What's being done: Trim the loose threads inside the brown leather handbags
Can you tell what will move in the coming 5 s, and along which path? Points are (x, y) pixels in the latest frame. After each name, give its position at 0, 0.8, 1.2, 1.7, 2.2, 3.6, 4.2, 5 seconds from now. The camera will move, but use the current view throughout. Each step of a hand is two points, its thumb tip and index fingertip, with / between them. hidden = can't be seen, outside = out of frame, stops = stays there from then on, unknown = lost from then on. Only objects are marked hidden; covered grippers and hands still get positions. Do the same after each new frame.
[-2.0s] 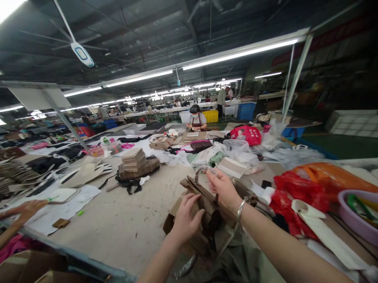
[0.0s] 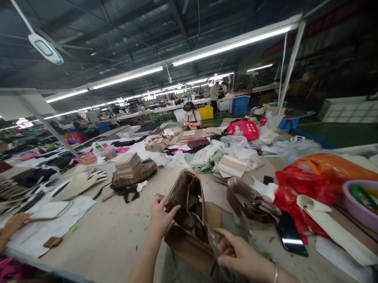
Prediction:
brown leather handbag: (189, 208) (184, 222) (184, 223) (187, 223) (191, 223) (192, 220) (195, 215) (195, 214)
left hand: (175, 205)/(169, 195) (181, 205)/(183, 195) (178, 203)/(180, 196) (179, 203)/(181, 198) (181, 203)/(183, 197) (186, 202)/(186, 193) (193, 189)/(191, 196) (198, 188)/(200, 184)
right hand: (222, 260)/(215, 238) (191, 197)/(189, 193) (191, 195)/(194, 194) (192, 191)/(197, 192) (195, 189)/(197, 184) (194, 186)/(198, 185) (203, 184)/(203, 181) (203, 180)/(204, 180)

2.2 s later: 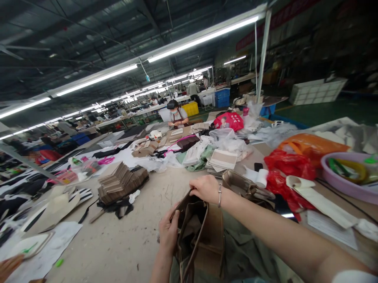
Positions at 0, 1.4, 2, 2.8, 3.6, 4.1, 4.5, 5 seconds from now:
brown leather handbag: (191, 232) (193, 228) (194, 222) (195, 221) (196, 217) stops
left hand: (178, 212)/(180, 204) (183, 210)/(182, 199) (188, 193)/(188, 201) (194, 192)/(195, 187) (196, 182)/(197, 182) (197, 181)/(194, 187) (196, 180)/(198, 176) (198, 178)/(200, 176)
right hand: (190, 194)/(192, 188) (190, 190)/(193, 188) (198, 187)/(197, 182) (198, 182)/(198, 181) (221, 198)/(216, 193) (222, 208)/(217, 203) (234, 221)/(228, 215) (244, 235)/(237, 229)

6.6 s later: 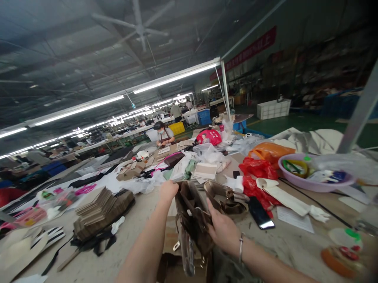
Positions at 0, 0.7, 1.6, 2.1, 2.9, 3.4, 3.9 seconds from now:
brown leather handbag: (193, 220) (173, 223) stops
right hand: (211, 226)/(207, 198) (196, 204)/(188, 198) (187, 199)/(191, 204) (187, 203)/(187, 200) (180, 203)/(182, 200) (175, 199)/(183, 202) (175, 200)/(184, 202)

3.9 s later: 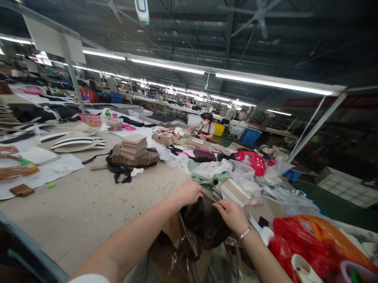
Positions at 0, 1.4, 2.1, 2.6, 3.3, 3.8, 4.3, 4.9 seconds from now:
brown leather handbag: (203, 221) (204, 222) (202, 217) (209, 230) (209, 230) (207, 229) (205, 230) (203, 233)
left hand: (202, 196)/(198, 195) (202, 192)/(199, 193) (197, 194)/(195, 195) (204, 193)/(199, 195) (202, 193)/(197, 195) (202, 193)/(198, 195) (186, 194)/(198, 186) (202, 197)/(204, 199)
right hand: (214, 203)/(220, 212) (214, 205)/(218, 212) (210, 196)/(213, 201) (216, 203)/(219, 210) (211, 205)/(216, 207) (207, 198)/(211, 202) (213, 200)/(216, 205) (215, 205)/(218, 211)

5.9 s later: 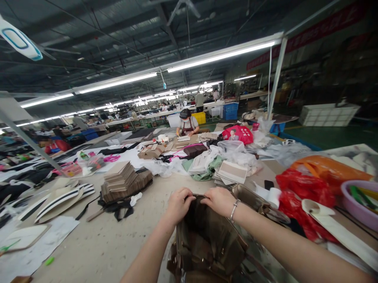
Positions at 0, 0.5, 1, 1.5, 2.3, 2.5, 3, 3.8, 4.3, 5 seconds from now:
brown leather handbag: (208, 237) (210, 236) (211, 235) (210, 235) (210, 235) (210, 234) (199, 235) (205, 235) stops
left hand: (193, 198)/(193, 199) (194, 195)/(193, 198) (193, 195)/(192, 198) (193, 195)/(193, 198) (192, 195)/(192, 198) (192, 196)/(191, 189) (182, 202)/(185, 193) (191, 196)/(194, 199) stops
right hand: (201, 201)/(208, 202) (202, 197)/(208, 200) (199, 201)/(198, 191) (197, 194)/(199, 196) (197, 196)/(200, 197) (198, 194)/(202, 197) stops

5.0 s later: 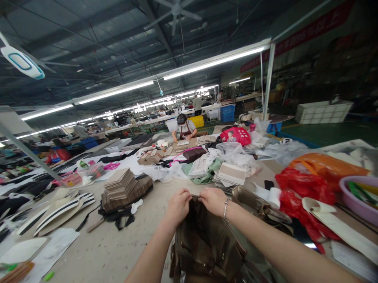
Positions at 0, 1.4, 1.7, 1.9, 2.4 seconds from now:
right hand: (199, 198)/(203, 201) (194, 198)/(196, 198) stops

